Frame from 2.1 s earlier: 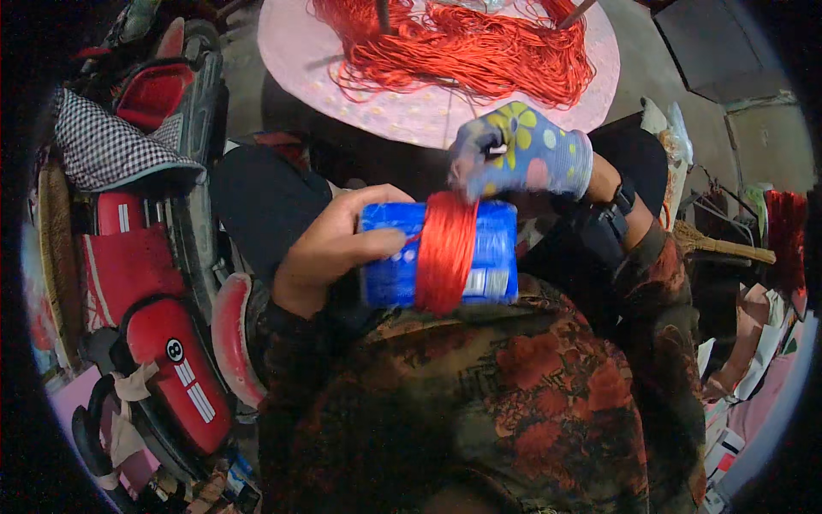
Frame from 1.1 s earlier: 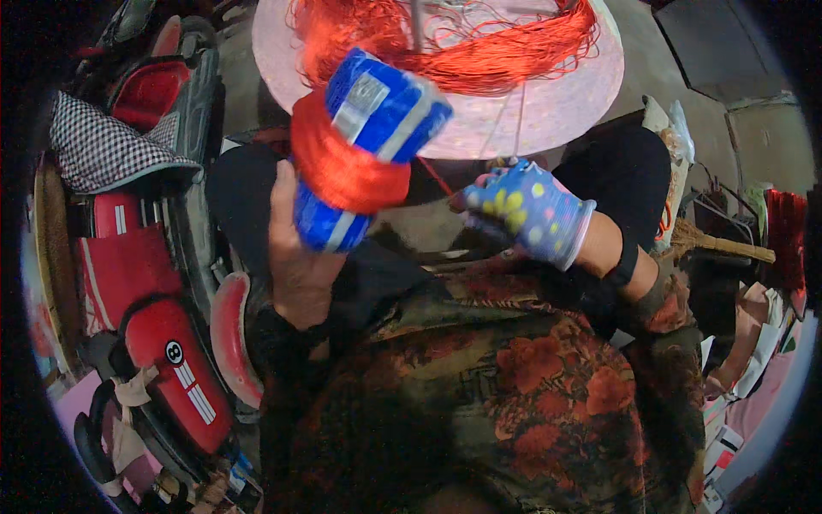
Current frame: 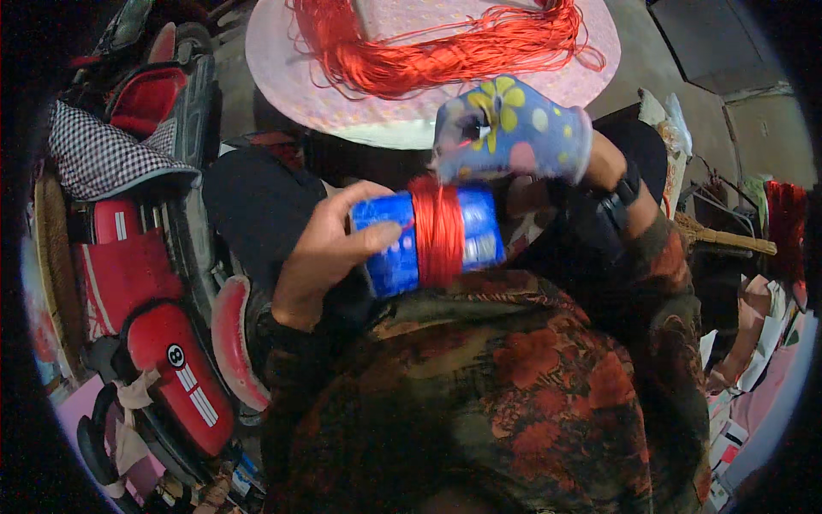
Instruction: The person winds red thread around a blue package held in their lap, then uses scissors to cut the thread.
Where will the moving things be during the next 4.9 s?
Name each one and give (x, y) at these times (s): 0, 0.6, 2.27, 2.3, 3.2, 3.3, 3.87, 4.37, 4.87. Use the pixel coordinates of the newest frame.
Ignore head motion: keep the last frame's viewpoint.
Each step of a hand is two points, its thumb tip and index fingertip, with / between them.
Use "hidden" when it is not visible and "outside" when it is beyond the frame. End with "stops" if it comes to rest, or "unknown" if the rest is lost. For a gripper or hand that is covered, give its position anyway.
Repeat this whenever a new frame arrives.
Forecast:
blue plastic package: (428, 239) (421, 253) (444, 259) (445, 259) (444, 217) (447, 241) (456, 284) (453, 299) (451, 295)
coiled bundle of red thread: (438, 233) (441, 255) (448, 256) (448, 257) (447, 200) (448, 225) (458, 261) (451, 274) (449, 259)
round pink turntable with pegs: (433, 45) (419, 47) (427, 50) (429, 49) (427, 70) stops
large loose skein of red thread: (430, 54) (412, 47) (440, 54) (441, 54) (442, 61) stops
left hand: (397, 231)/(400, 205) (397, 241)/(394, 212) (408, 232)/(420, 215) (408, 234)/(424, 215) (401, 240)/(410, 194) (413, 255)/(394, 183) (425, 277)/(427, 215) (414, 296)/(421, 238) (419, 288)/(424, 191)
right hand: (447, 169)/(453, 158) (445, 222)/(452, 197) (418, 190)/(429, 179) (415, 185)/(426, 178) (481, 234)/(488, 142) (484, 253)/(487, 162) (491, 305)/(482, 209) (490, 315)/(469, 219) (480, 304)/(463, 207)

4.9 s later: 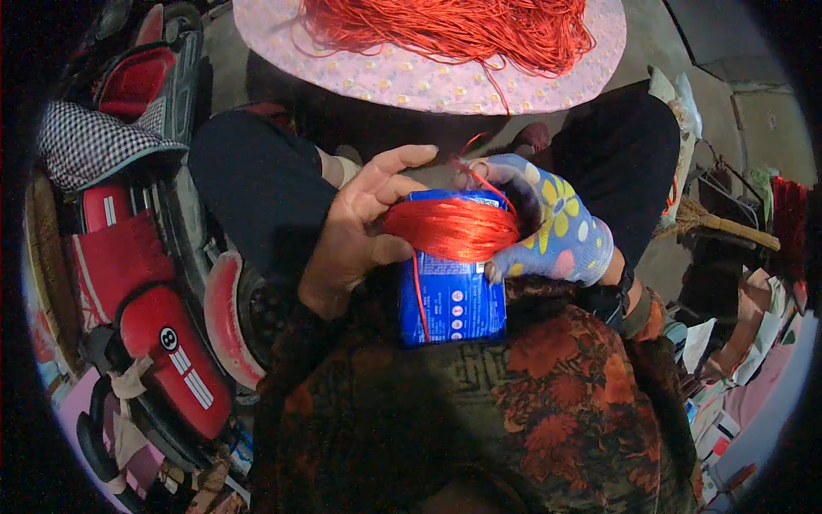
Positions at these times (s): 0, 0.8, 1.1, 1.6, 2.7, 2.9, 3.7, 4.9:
blue plastic package: (453, 270) (453, 275) (459, 255) (386, 223) (371, 285) stops
coiled bundle of red thread: (452, 229) (440, 182) (473, 144) (569, 99) (473, 191) (470, 174) (471, 150) (455, 161)
left hand: (418, 262)/(425, 153) (405, 194)/(442, 155) (392, 157)/(414, 134) (371, 255)/(370, 139) (452, 204)/(466, 98) (444, 183)/(444, 91) (464, 206)/(461, 86) (459, 191)/(463, 175)
right hand: (486, 280)/(468, 171) (478, 194)/(449, 151) (504, 162)/(473, 122) (618, 87)/(581, 44) (484, 223)/(462, 149) (484, 193)/(480, 118) (498, 168)/(491, 146) (484, 174)/(482, 141)

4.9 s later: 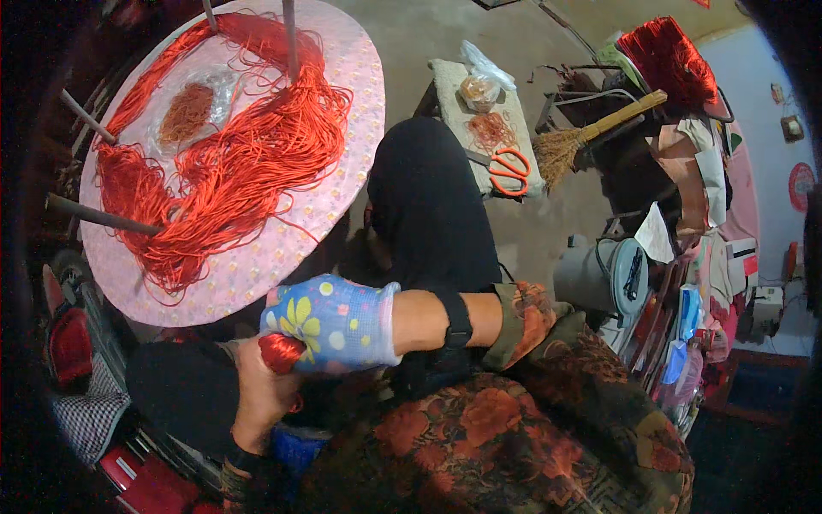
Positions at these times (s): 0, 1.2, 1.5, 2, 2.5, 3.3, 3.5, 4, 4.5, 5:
coiled bundle of red thread: (281, 353) (275, 351) (273, 348) (269, 347) (268, 343) (251, 339) (246, 355) (227, 367) (247, 355) (282, 345)
thin rubber band: hidden hidden hidden hidden hidden (377, 223) (292, 313) (259, 341) (282, 332) (273, 357)
left hand: (308, 359)/(302, 347) (307, 342)/(298, 348) (306, 341)/(296, 346) (305, 338)/(297, 342) (301, 335)/(294, 340) (286, 325)/(284, 328) (281, 349)/(272, 320) (244, 349)/(251, 351) (269, 341)/(274, 342) (300, 347)/(292, 340)
right hand: (297, 360)/(279, 337) (510, 176)/(511, 172) (508, 180)/(511, 177) (516, 148)/(522, 150) (530, 150)/(530, 154) (373, 208)/(375, 186) (287, 296)/(279, 268) (270, 326)/(244, 315) (282, 346)/(256, 325) (296, 370)/(261, 325)

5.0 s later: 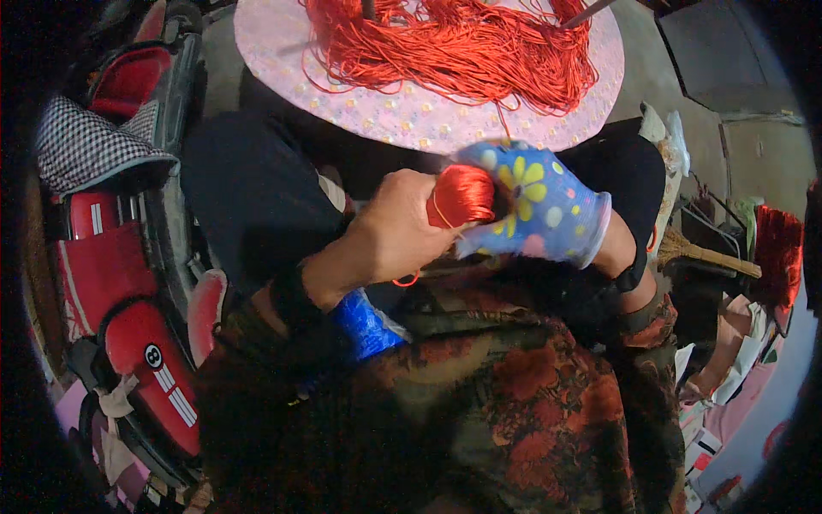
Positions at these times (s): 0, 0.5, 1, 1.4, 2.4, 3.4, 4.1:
coiled bundle of red thread: (453, 206) (417, 185) (455, 229) (427, 175) (436, 176) (486, 223) hidden
thin rubber band: (441, 209) (457, 208) (461, 194) (463, 184) (448, 172) (479, 225) hidden
left hand: (473, 221)/(468, 209) (459, 177)/(453, 184) (461, 244)/(459, 223) (462, 168)/(449, 181) (475, 187)/(461, 178) (489, 249)/(479, 214) (459, 223)/(473, 167)
right hand: (467, 237)/(463, 173) (462, 279)/(465, 267) (470, 211)/(470, 198) (506, 210)/(503, 195) (491, 213)/(485, 176) (506, 176)/(509, 170) (468, 262)/(465, 167)

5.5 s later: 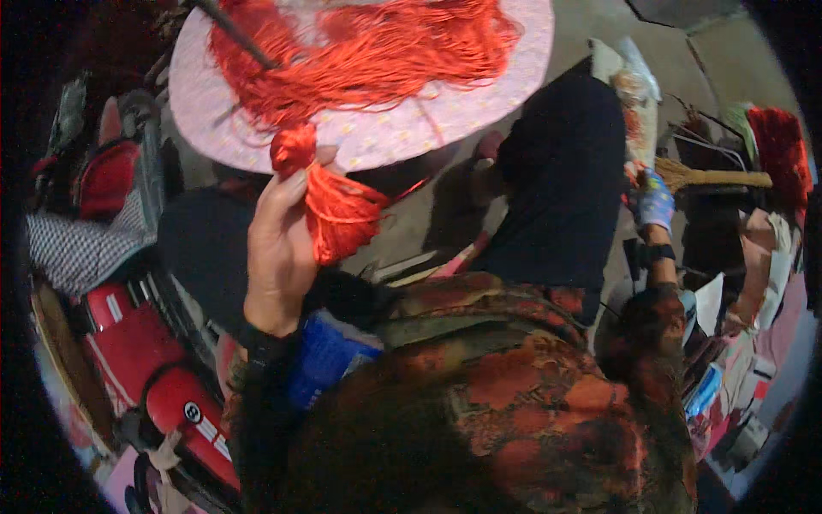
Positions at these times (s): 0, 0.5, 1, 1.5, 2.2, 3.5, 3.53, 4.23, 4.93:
blue plastic package: (331, 356) (331, 356) (331, 356) (331, 356) (331, 356) (331, 356) (331, 356) (331, 356) (352, 352)
coiled bundle of red thread: (327, 197) (279, 225) (257, 249) (258, 248) (318, 248) (328, 241) (325, 248) (166, 263) (174, 309)
orange-handled scissors: (636, 176) (635, 133) (465, 248) (403, 228) (428, 213) hidden hidden hidden hidden
left hand: (297, 176)/(319, 148) (257, 194)/(272, 180) (239, 226)/(249, 211) (224, 222)/(247, 223) (366, 259)/(338, 250) (371, 244)/(360, 232) (370, 253)/(361, 240) (126, 257)/(120, 261) (344, 413)/(296, 330)
right hand: (634, 183)/(640, 167) (605, 164)/(612, 131) (493, 259)/(462, 273) (427, 248)/(404, 256) (461, 225)/(424, 247) (587, 117)/(595, 75) (550, 121)/(557, 61) (459, 193)/(440, 183) (377, 390)/(330, 354)

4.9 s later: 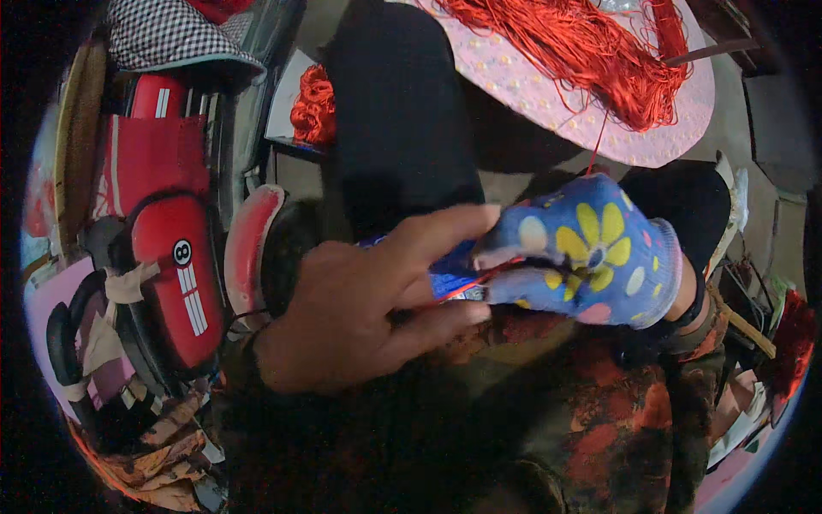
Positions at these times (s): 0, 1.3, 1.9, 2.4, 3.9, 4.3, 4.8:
blue plastic package: (443, 272) (464, 162) (492, 308) (428, 118) (440, 302) (490, 241) (458, 148)
round pink turntable with pegs: (578, 51) (577, 50) (595, 29) (623, 14) (623, 14) (642, 13) (634, 11)
large loose skein of red thread: (584, 54) (562, 51) (566, 37) (586, 30) (598, 20) (616, 25) (612, 29)
left hand: (442, 326)/(462, 213) (485, 207)/(437, 147) (495, 304)/(527, 240) (449, 140)/(415, 90) (483, 262)/(513, 195) (513, 247)/(512, 189) (478, 157)/(453, 117)
right hand: (528, 309)/(486, 255) (531, 264)/(517, 238) (578, 180)/(577, 159) (568, 252)/(559, 241) (577, 189)/(567, 193) (569, 213)/(565, 193) (565, 246)/(565, 232)

